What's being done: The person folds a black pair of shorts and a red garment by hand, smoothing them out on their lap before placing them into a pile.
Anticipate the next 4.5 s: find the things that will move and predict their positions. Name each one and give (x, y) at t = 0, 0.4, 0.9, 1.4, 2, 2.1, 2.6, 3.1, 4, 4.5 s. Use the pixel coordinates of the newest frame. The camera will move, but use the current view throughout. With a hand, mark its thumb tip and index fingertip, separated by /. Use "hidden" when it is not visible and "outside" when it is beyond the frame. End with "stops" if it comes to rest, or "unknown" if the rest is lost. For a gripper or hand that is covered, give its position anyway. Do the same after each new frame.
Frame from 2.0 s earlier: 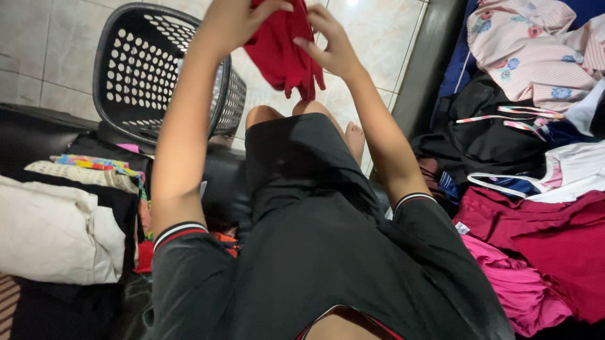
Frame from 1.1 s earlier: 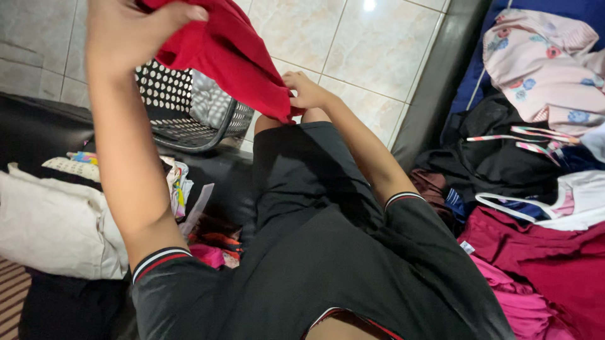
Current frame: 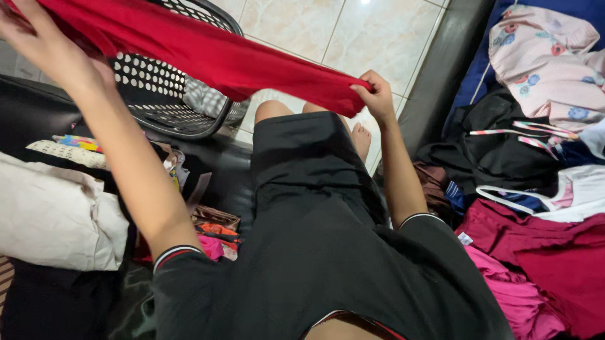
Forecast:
red garment: (213, 59) (254, 146) (296, 161) (308, 150) (303, 153) (304, 151) (301, 147) (303, 112) (292, 145) (298, 148)
left hand: outside/(36, 5) (182, 101)/(160, 87) (315, 147)/(313, 143) (300, 153)/(296, 142) (286, 156)/(281, 150) (283, 148)/(279, 146) (280, 142)/(277, 139) (249, 126)/(246, 123) (260, 164)/(257, 161) (252, 159)/(251, 156)
right hand: (353, 85)/(359, 87) (338, 132)/(340, 132) (334, 142)/(340, 142) (337, 140)/(343, 138) (344, 142)/(351, 140) (345, 143)/(352, 140) (355, 140)/(358, 138) (358, 127)/(360, 122) (355, 135)/(357, 129) (368, 130)/(365, 129)

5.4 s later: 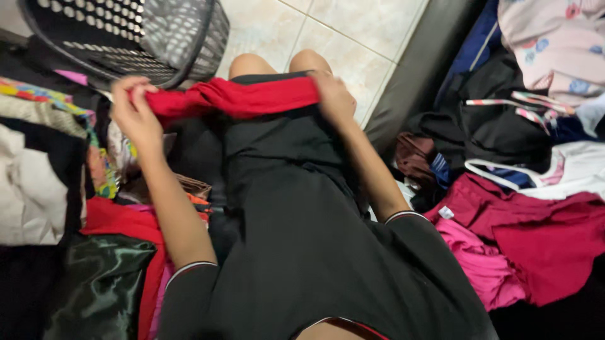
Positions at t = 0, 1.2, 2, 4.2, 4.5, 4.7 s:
red garment: (241, 98) (201, 90) (199, 19) (284, 93) (281, 97) (274, 106)
left hand: (137, 85)/(142, 82) (44, 51)/(55, 51) outside (253, 192)/(251, 182) (254, 187)/(248, 175) (252, 187)/(238, 160)
right hand: (322, 93)/(313, 74) (350, 112)/(345, 106) (442, 45)/(454, 48) unknown

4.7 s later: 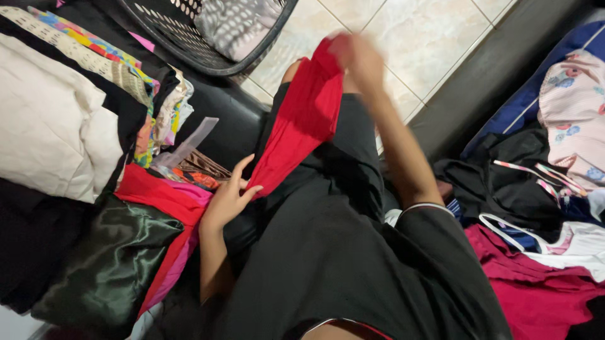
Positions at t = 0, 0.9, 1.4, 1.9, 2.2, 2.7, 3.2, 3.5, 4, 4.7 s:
red garment: (302, 115) (318, 95) (312, 98) (316, 85) (318, 53) (348, 44) (381, 57) (356, 69) (332, 124) (340, 144)
left hand: (259, 188)/(252, 158) (300, 94)/(299, 77) (285, 92)/(284, 94) (289, 80)/(284, 76) (254, 50)/(258, 40) (330, 73)/(324, 57) (326, 72)/(324, 60) (329, 64)/(349, 55) (334, 109)/(347, 97) (344, 125)/(360, 117)
right hand: (341, 51)/(343, 42) (321, 112)/(317, 104) (320, 117)/(325, 101) (302, 118)/(310, 88) (324, 57)/(332, 37) (379, 32)/(378, 15) (405, 44)/(415, 27) (372, 66)/(378, 47) (351, 123)/(351, 107) (360, 153)/(382, 133)

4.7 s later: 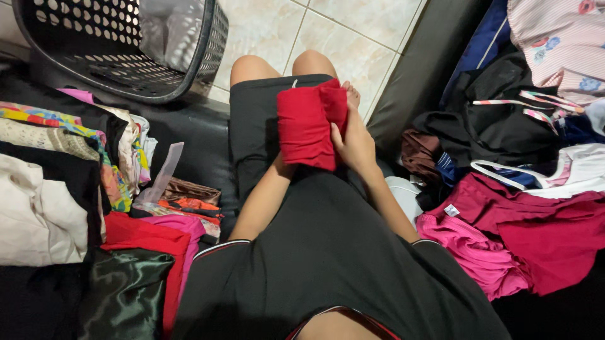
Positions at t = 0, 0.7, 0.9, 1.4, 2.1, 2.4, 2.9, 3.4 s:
red garment: (309, 125) (315, 131) (319, 125) (313, 120) (291, 111) (255, 110) (130, 200) outside
left hand: (307, 105)/(322, 90) (313, 108)/(331, 94) (315, 109)/(333, 94) (306, 116)/(329, 102) (258, 113)/(280, 98) (233, 123)/(237, 109) (117, 227)/(82, 233) outside
right hand: (331, 128)/(346, 100) (344, 110)/(350, 104) (343, 105)/(354, 89) (297, 159)/(299, 125) (300, 102)/(304, 79) (259, 97)/(254, 65) (117, 152)/(81, 127) outside

